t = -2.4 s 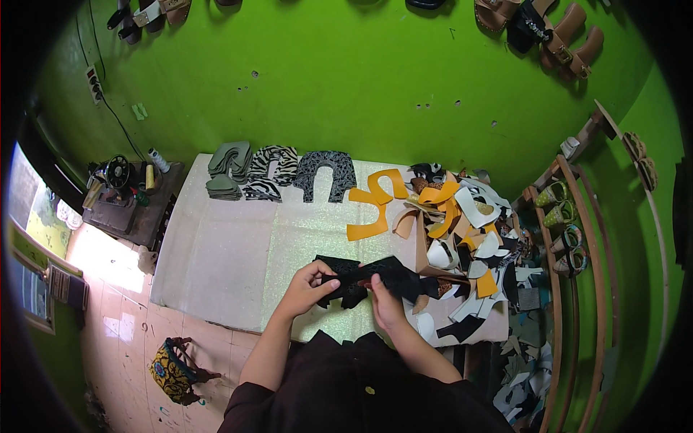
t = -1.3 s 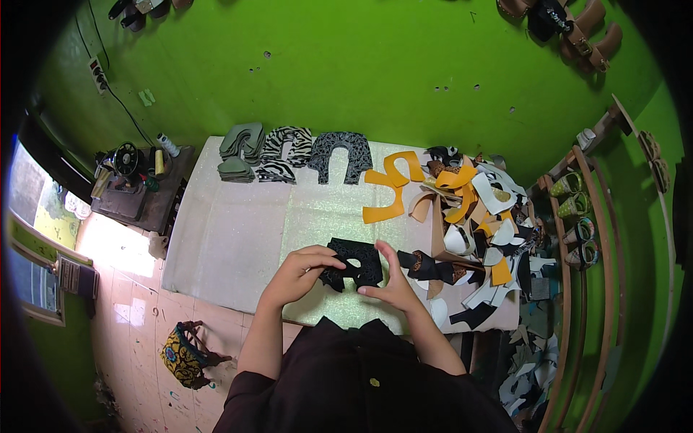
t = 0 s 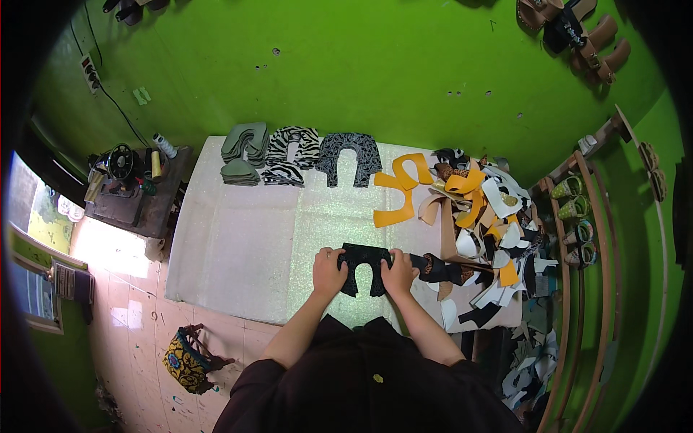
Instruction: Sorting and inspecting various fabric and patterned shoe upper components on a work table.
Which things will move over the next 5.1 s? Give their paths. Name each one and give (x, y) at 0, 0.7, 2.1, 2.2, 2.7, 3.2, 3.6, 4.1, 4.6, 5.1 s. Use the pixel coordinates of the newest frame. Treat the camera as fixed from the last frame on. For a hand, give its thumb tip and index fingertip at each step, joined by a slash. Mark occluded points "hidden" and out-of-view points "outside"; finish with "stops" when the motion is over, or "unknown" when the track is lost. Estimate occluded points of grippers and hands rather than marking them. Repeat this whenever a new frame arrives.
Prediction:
black patterned U-shaped shoe upper: (364, 258) (367, 256) (366, 257) (366, 258) (365, 259) (366, 258) (366, 258) (365, 259) (369, 260) (383, 254)
left hand: (347, 265)/(343, 250) (359, 265)/(362, 249) (364, 268)/(365, 251) (364, 268)/(363, 251) (361, 269)/(363, 254) (365, 267)/(365, 250) (364, 267)/(365, 254) (363, 270)/(364, 255) (359, 264)/(358, 245) (359, 256)/(355, 240)
right hand: (385, 261)/(393, 251) (369, 266)/(374, 242) (370, 269)/(376, 251) (369, 269)/(373, 250) (370, 273)/(372, 259) (373, 267)/(378, 255) (372, 268)/(376, 254) (372, 270)/(373, 258) (367, 270)/(376, 250) (391, 267)/(399, 245)

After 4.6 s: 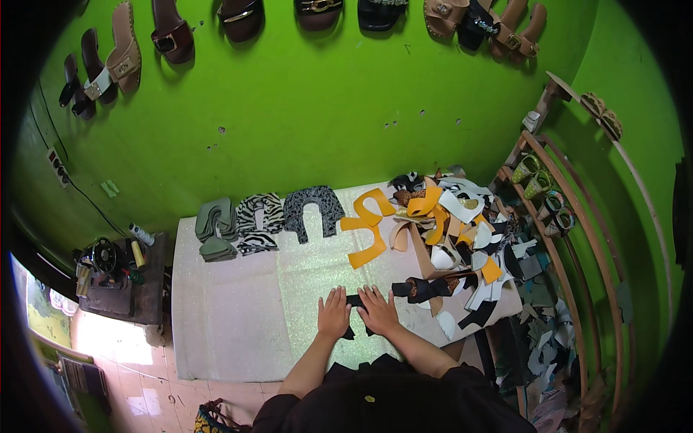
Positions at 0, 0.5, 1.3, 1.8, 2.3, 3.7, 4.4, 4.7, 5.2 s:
black patterned U-shaped shoe upper: (354, 300) (367, 288) stops
bunch of yellow and white fabric pieces: (442, 237) (442, 237) (449, 216) (474, 225) (490, 236) (492, 234) (492, 234) (492, 232) (480, 215)
left hand: (349, 306)/(343, 289) (346, 299)/(338, 285) (446, 269)/(438, 262) (432, 240)/(434, 216) (421, 230)/(422, 220) (455, 243)/(446, 228) (460, 245)/(456, 244) (459, 261)/(459, 259) (444, 235)/(433, 233)
right hand: (358, 309)/(361, 289) (378, 300)/(379, 279) (438, 241)/(442, 203) (472, 230)/(476, 206) (483, 232)/(485, 225) (492, 228)/(490, 229) (488, 230)/(489, 229) (491, 227)/(496, 218) (476, 233)/(481, 200)

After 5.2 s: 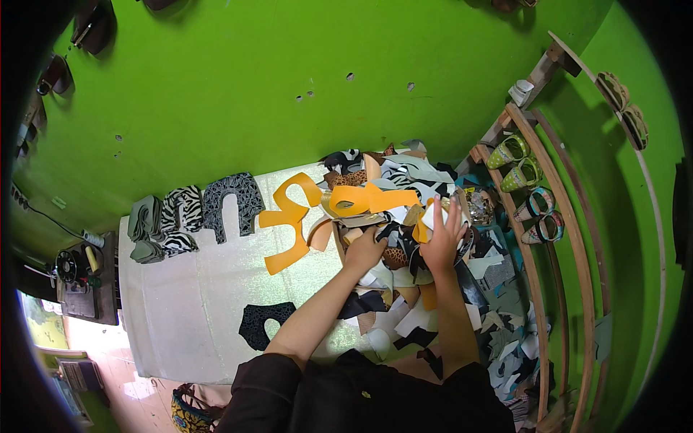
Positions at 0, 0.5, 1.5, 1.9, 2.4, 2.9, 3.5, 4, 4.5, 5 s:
bunch of yellow and white fabric pieces: (431, 221) (432, 221) (440, 229) (432, 231) (423, 244) (393, 234) hidden hidden hidden hidden
left hand: (386, 237)/(375, 231) (393, 252)/(389, 252) (371, 231)/(373, 225) (383, 236)/(367, 238) (424, 219)/(419, 202) (389, 253)/(390, 246) (400, 235)/(410, 220) (391, 242)/(387, 224) (360, 215)/(353, 201) (380, 243)/(390, 235)
right hand: (428, 237)/(437, 198) (433, 234)/(440, 199) (443, 240)/(444, 214) (435, 239)/(457, 212) (380, 270)/(375, 245) (447, 211)/(460, 196) (403, 245)/(403, 236) (442, 218)/(446, 214) (398, 256)/(399, 250) (459, 234)/(465, 228)

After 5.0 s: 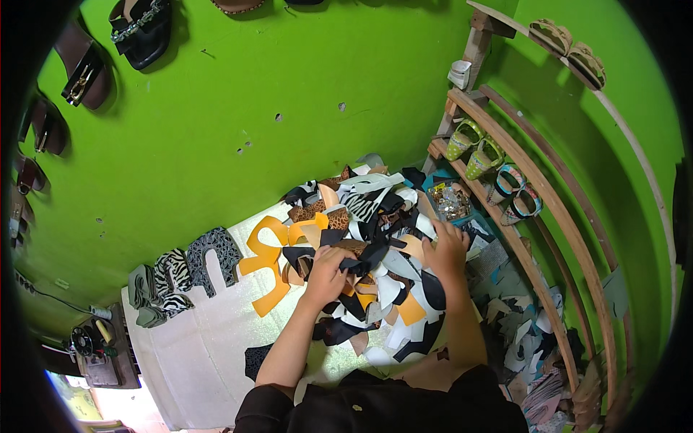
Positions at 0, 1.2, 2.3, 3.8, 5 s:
black patterned U-shaped shoe upper: (363, 261) (371, 278) (368, 279) (289, 259) (309, 274)
left hand: (346, 268)/(354, 258) (373, 275)/(382, 254) (370, 280)/(363, 251) (283, 258)/(295, 253) (320, 281)/(321, 267)
right hand: (426, 238)/(432, 230) (388, 277)/(387, 268) (404, 271)/(405, 262) (392, 244)/(393, 244) (350, 310)/(353, 272)

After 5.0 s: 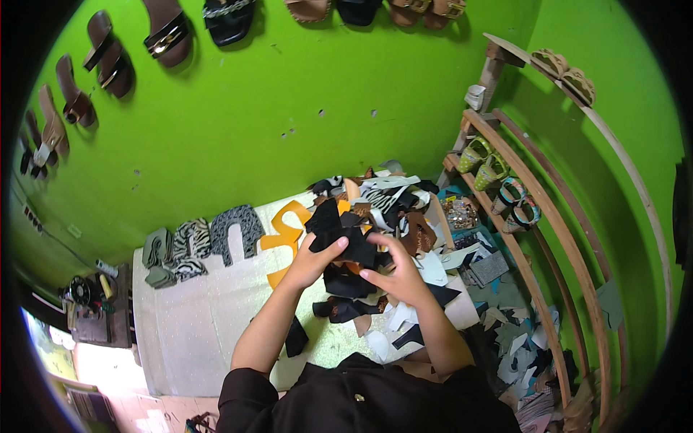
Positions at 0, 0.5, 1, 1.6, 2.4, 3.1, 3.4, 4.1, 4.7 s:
black patterned U-shaped shoe upper: (349, 284) (373, 288) (335, 311) (297, 327) (267, 328) (276, 358) (270, 352) (279, 322) (280, 321)
black patterned U-shaped shoe upper: (336, 232) (320, 303) (317, 334) stops
left hand: (344, 240)/(345, 232) (317, 309)/(318, 307) (315, 336)/(291, 300) (275, 341)/(277, 339) (255, 343)/(266, 342) (254, 370)/(265, 369) (245, 351)/(258, 349) (258, 329)/(254, 330) (260, 327)/(254, 327)
right hand: (365, 273)/(372, 240) (362, 290)/(362, 286) (335, 310)/(333, 304) (297, 327)/(299, 326) (268, 352)/(268, 345) (273, 366)/(249, 333) (274, 342)/(269, 338) (296, 313)/(294, 307) (298, 317)/(295, 313)

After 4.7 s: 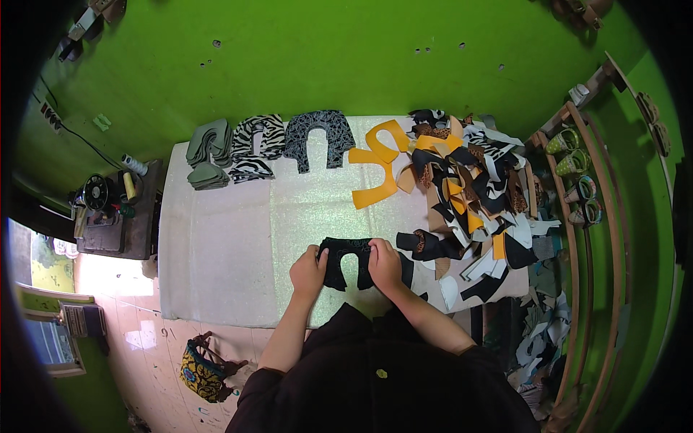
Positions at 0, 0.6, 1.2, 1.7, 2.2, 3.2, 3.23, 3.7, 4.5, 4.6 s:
black patterned U-shaped shoe upper: (407, 271) (407, 271) (407, 271) (407, 271) (407, 271) (405, 272) (405, 270) (367, 256) (348, 247) (349, 249)
left hand: (326, 251)/(317, 250) (334, 263)/(335, 244) (347, 264)/(335, 233) (345, 256)/(344, 241) (346, 269)/(337, 245) (374, 284)/(378, 280) (378, 282)/(382, 278) (357, 258)/(360, 256) (336, 250)/(336, 250) (335, 253)/(334, 252)
right hand: (375, 247)/(373, 242) (376, 251)/(375, 243) (352, 261)/(360, 233) (357, 255)/(358, 243) (353, 268)/(361, 241) (398, 285)/(405, 259) (395, 285)/(402, 258) (392, 287)/(391, 267) (363, 243)/(370, 228) (359, 259)/(364, 235)

